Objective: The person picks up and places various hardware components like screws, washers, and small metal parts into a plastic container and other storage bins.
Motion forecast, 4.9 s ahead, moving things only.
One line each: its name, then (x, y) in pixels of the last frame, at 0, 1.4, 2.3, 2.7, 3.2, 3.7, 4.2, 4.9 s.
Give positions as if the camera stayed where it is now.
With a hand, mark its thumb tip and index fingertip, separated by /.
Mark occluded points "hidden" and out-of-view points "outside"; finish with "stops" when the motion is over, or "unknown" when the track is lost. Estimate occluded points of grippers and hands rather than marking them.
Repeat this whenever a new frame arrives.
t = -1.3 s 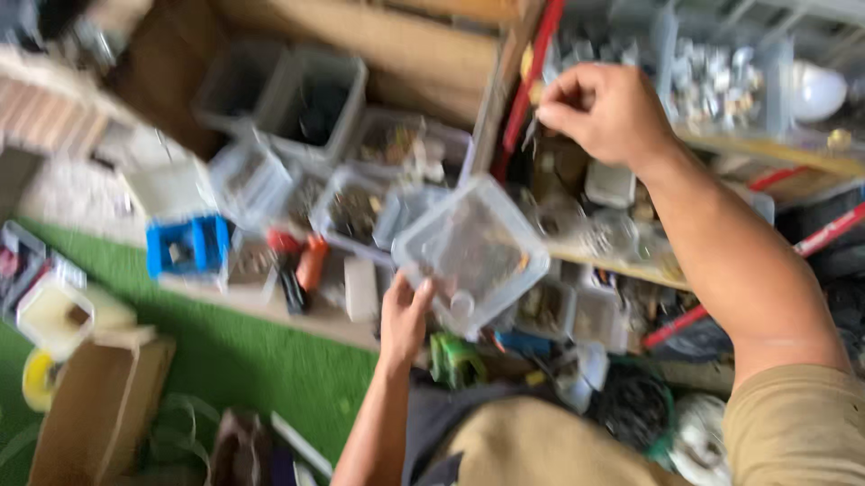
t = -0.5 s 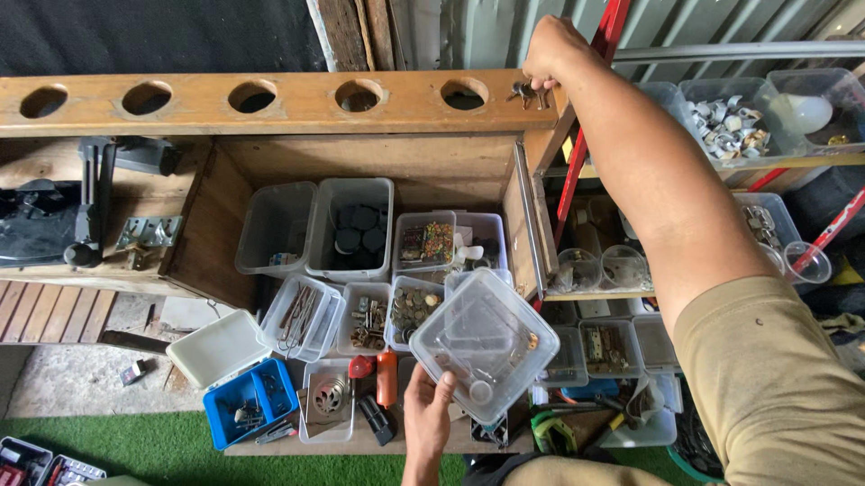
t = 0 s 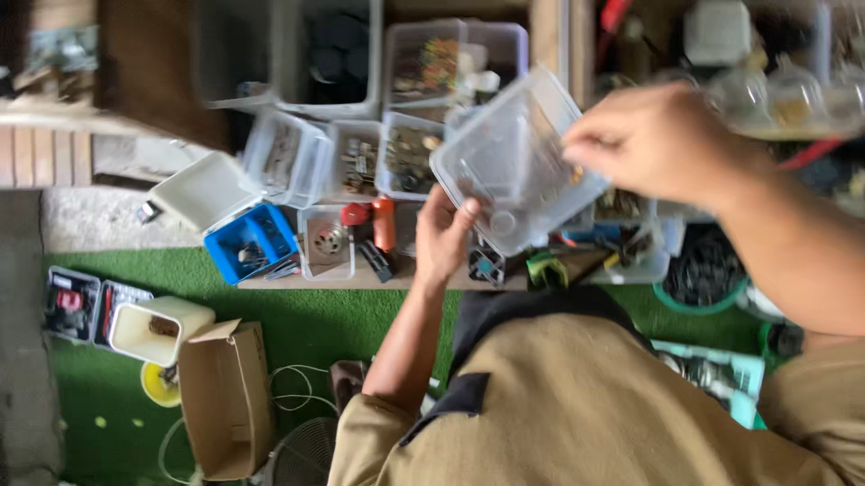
clear square plastic container: (520, 162) (671, 263) (575, 295) (587, 289) (604, 274) (600, 291) (599, 287) (560, 327)
small clear plastic cap: (503, 223) (702, 271) (599, 311) (612, 303) (632, 270) (624, 281) (624, 278) (590, 333)
small thin metal piece: (576, 173) (754, 266) (616, 302) (643, 283) (650, 219) (633, 213) hidden hidden
left hand: (474, 203)/(470, 183) (644, 285)/(624, 280) (546, 303)/(534, 299) (560, 298)/(548, 298) (590, 295)/(579, 295) (591, 314)/(577, 310) (588, 314)/(577, 310) (534, 349)/(527, 342)
right hand: (576, 139)/(579, 131) (756, 267)/(762, 265) (621, 302)/(617, 298) (657, 281)/(653, 278) (650, 219)/(653, 217) (636, 209)/(636, 209) (650, 209)/(649, 209) outside

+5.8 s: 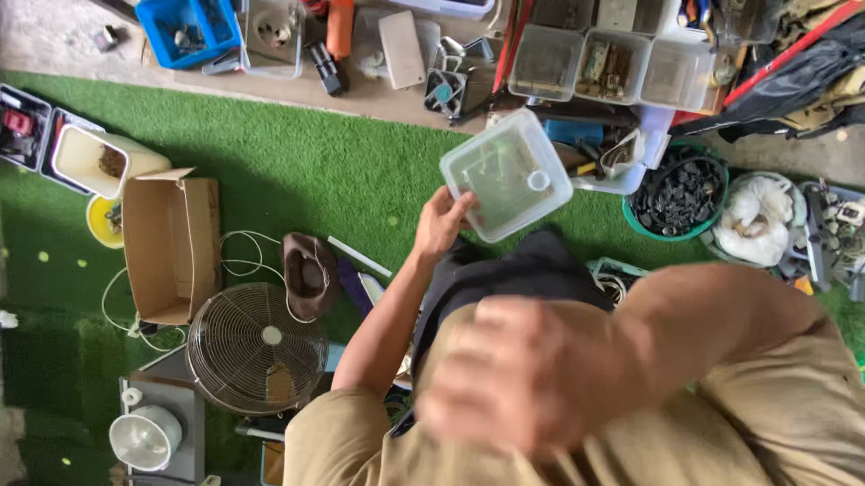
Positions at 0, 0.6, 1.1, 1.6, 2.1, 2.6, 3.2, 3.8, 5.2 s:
clear square plastic container: (506, 175) (589, 126) (617, 100) (565, 123) (506, 149) (604, 167) (797, 226) outside outside
small clear plastic cap: (538, 180) (630, 130) (672, 102) (628, 124) (587, 149) (656, 216) (841, 304) outside outside
left hand: (465, 193)/(467, 189) (545, 153)/(543, 147) (586, 146)/(565, 126) (539, 164)/(522, 156) (474, 180)/(473, 178) (571, 174)/(561, 173) (778, 211)/(745, 209) outside/(840, 171) outside
right hand: (477, 448)/(475, 422) (728, 217)/(730, 191) (665, 123)/(680, 111) (646, 129)/(637, 128) (602, 137)/(590, 146) (672, 216)/(665, 202) (825, 306)/(849, 305) outside outside

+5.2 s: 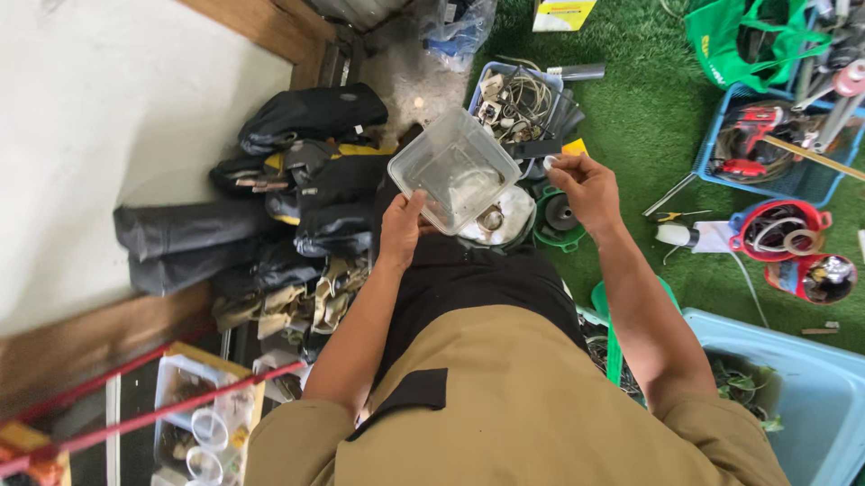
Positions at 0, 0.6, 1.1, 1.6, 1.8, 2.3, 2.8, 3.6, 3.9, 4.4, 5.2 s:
clear square plastic container: (453, 170) (406, 72) (426, 83) (424, 83) (423, 82) (422, 83) (431, 88) (706, 384) outside outside outside
small clear plastic cap: (551, 162) (486, 76) (456, 37) (454, 32) (452, 39) hidden hidden hidden hidden hidden hidden
left hand: (416, 190)/(426, 195) (396, 92)/(395, 94) (407, 90)/(413, 98) (403, 87)/(411, 98) (402, 86)/(410, 98) (400, 89)/(408, 97) (408, 97)/(414, 99) (671, 363)/(675, 346) outside outside outside
right hand: (553, 171)/(554, 165) (457, 15)/(460, 13) (457, 39)/(458, 36) (452, 37)/(452, 31) (450, 36)/(449, 32) (452, 40)/(467, 28) (503, 59)/(507, 57) (565, 455)/(574, 461) outside outside outside

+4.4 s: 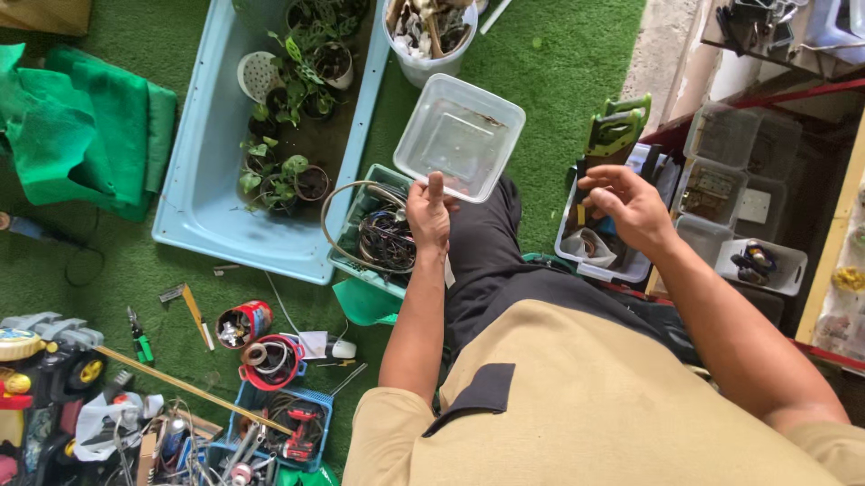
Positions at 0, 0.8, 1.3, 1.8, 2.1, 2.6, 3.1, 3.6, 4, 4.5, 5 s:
clear square plastic container: (459, 138) (408, 44) (415, 15) (436, 33) (439, 34) (439, 28) (445, 46) outside outside outside outside
left hand: (434, 178)/(439, 182) (417, 65)/(408, 74) (439, 37)/(412, 33) (447, 53)/(431, 41) (448, 52)/(433, 44) (442, 46)/(437, 36) (447, 57)/(441, 44) outside outside outside outside
right hand: (596, 195)/(590, 178) (509, 15)/(505, 17) (518, 41)/(513, 45) (543, 35)/(540, 42) (538, 37)/(534, 43) (534, 39)/(531, 45) (533, 56)/(529, 61) outside outside outside outside

